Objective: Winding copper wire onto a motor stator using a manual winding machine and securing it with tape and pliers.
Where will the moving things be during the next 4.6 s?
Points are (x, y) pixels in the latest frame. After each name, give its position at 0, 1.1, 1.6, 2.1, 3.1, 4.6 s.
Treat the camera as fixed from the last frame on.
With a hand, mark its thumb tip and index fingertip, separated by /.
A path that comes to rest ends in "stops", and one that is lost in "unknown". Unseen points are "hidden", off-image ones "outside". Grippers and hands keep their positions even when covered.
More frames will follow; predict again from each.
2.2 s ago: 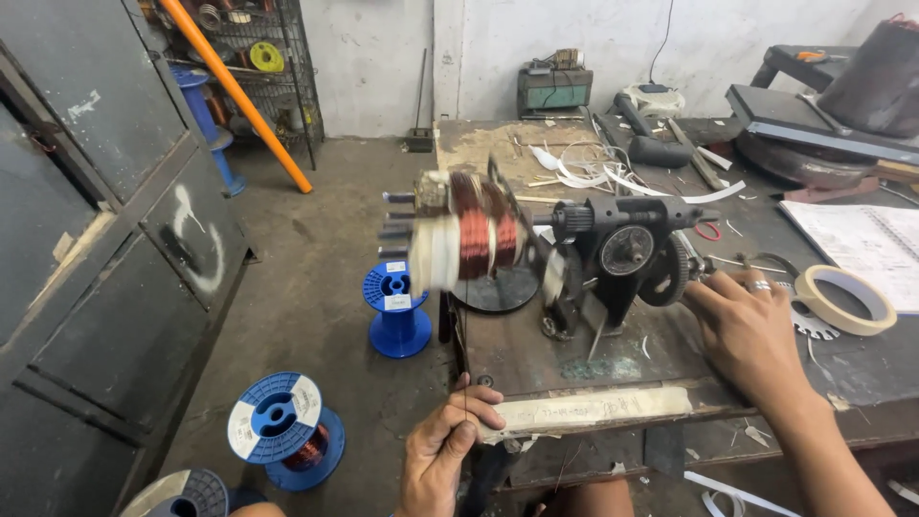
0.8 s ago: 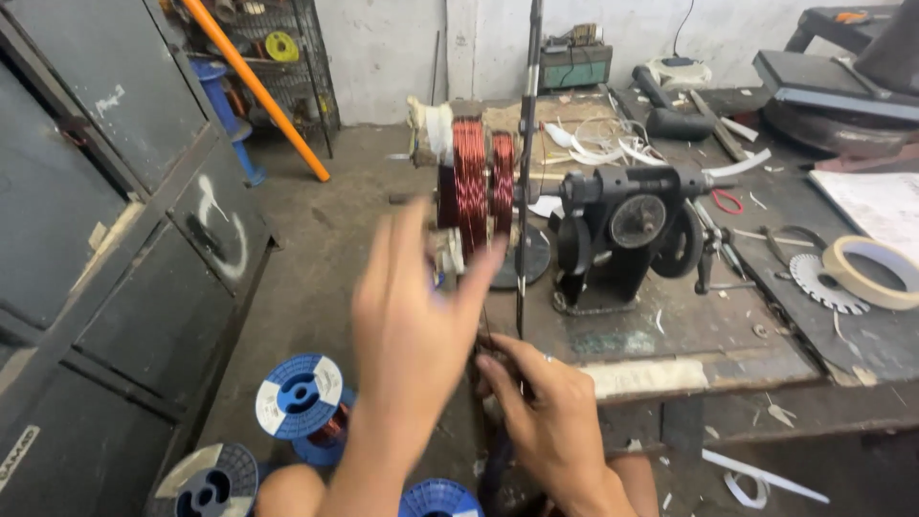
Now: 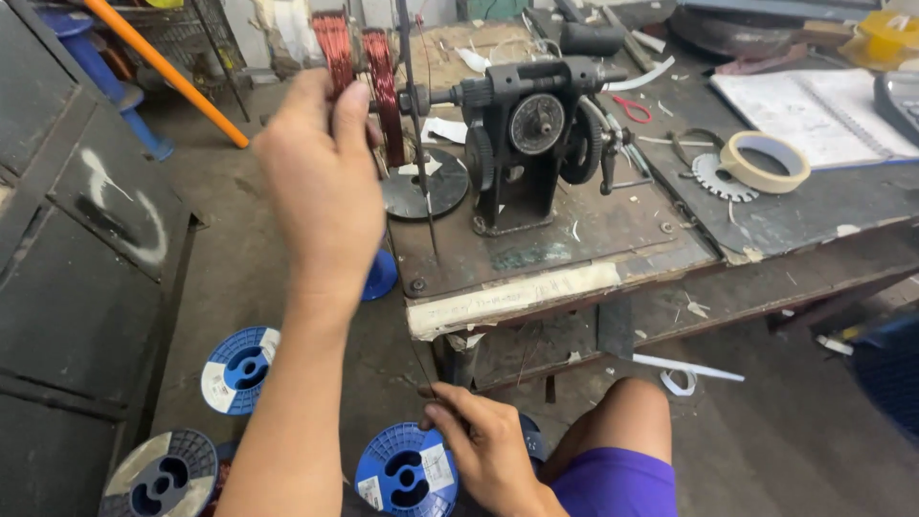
thin copper wire strand: (419, 359) (416, 279) stops
left hand: (358, 83)/(368, 120) (355, 101)/(376, 151) (344, 97)/(355, 108) (342, 98)/(356, 121) (348, 109)/(333, 117) (363, 138)/(363, 110)
right hand: (430, 411)/(424, 393) (573, 358)/(579, 364) (544, 379)/(538, 355) (544, 373)/(538, 365) (593, 344)/(592, 347) (375, 119)/(381, 81)

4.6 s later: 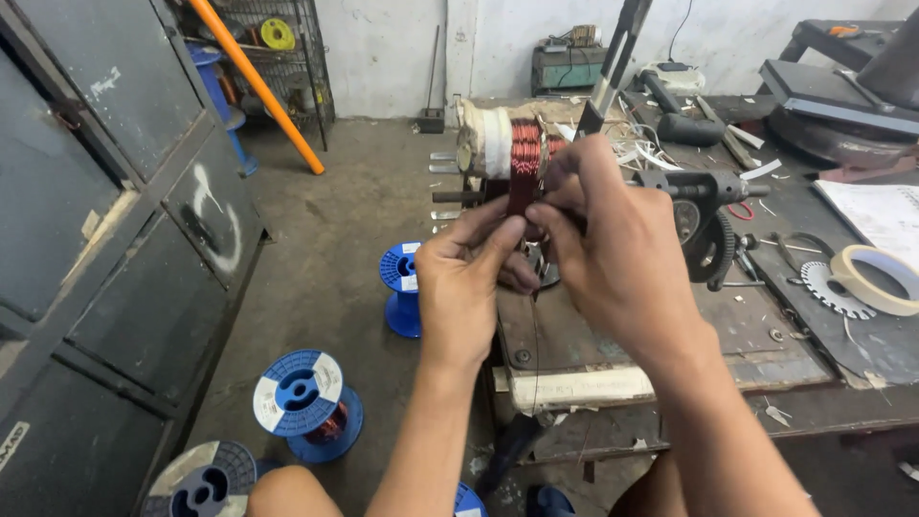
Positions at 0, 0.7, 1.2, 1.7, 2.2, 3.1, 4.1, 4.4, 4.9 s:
left hand: (518, 222)/(514, 193) (522, 236)/(506, 203) (517, 216)/(515, 208) (525, 227)/(521, 209) (500, 238)/(513, 240) (526, 221)/(531, 196) (523, 221)/(528, 220) (512, 213)/(515, 213) (493, 223)/(491, 208)
right hand: (538, 210)/(559, 181) (503, 236)/(547, 183) (532, 220)/(548, 187) (558, 224)/(549, 227) (502, 223)/(510, 220) (543, 210)/(540, 189) (531, 196)/(514, 198) (619, 195)/(606, 179) (525, 264)/(529, 231)

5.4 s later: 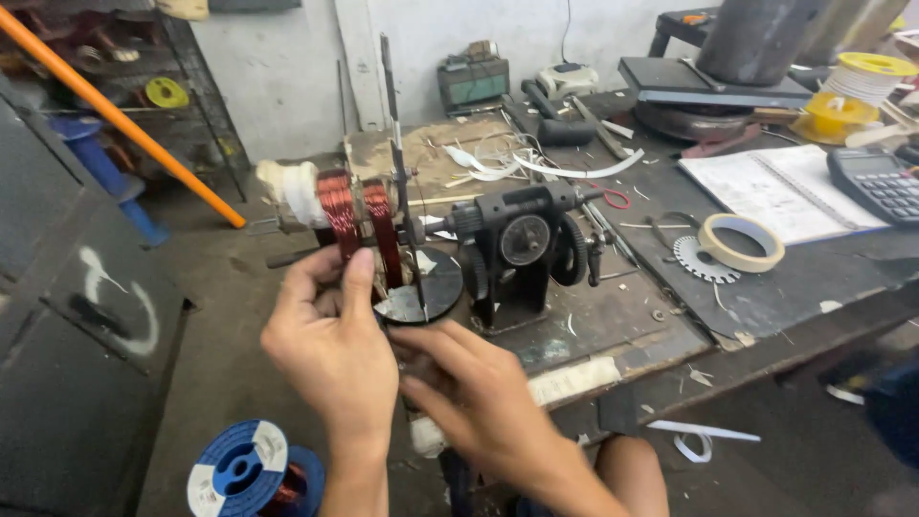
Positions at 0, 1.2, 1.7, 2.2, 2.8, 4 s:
winding form with copper coils: (345, 230) (354, 228) (366, 230) stops
metal pliers: hidden hidden hidden (700, 159) (486, 386) (437, 379)
left hand: (361, 252)/(350, 250) (329, 263)/(329, 269) unknown
right hand: (415, 382)/(398, 341) (742, 279)/(723, 273) (565, 220)/(570, 212) (716, 170)/(693, 184) (547, 406)/(524, 380) (486, 391)/(491, 388)

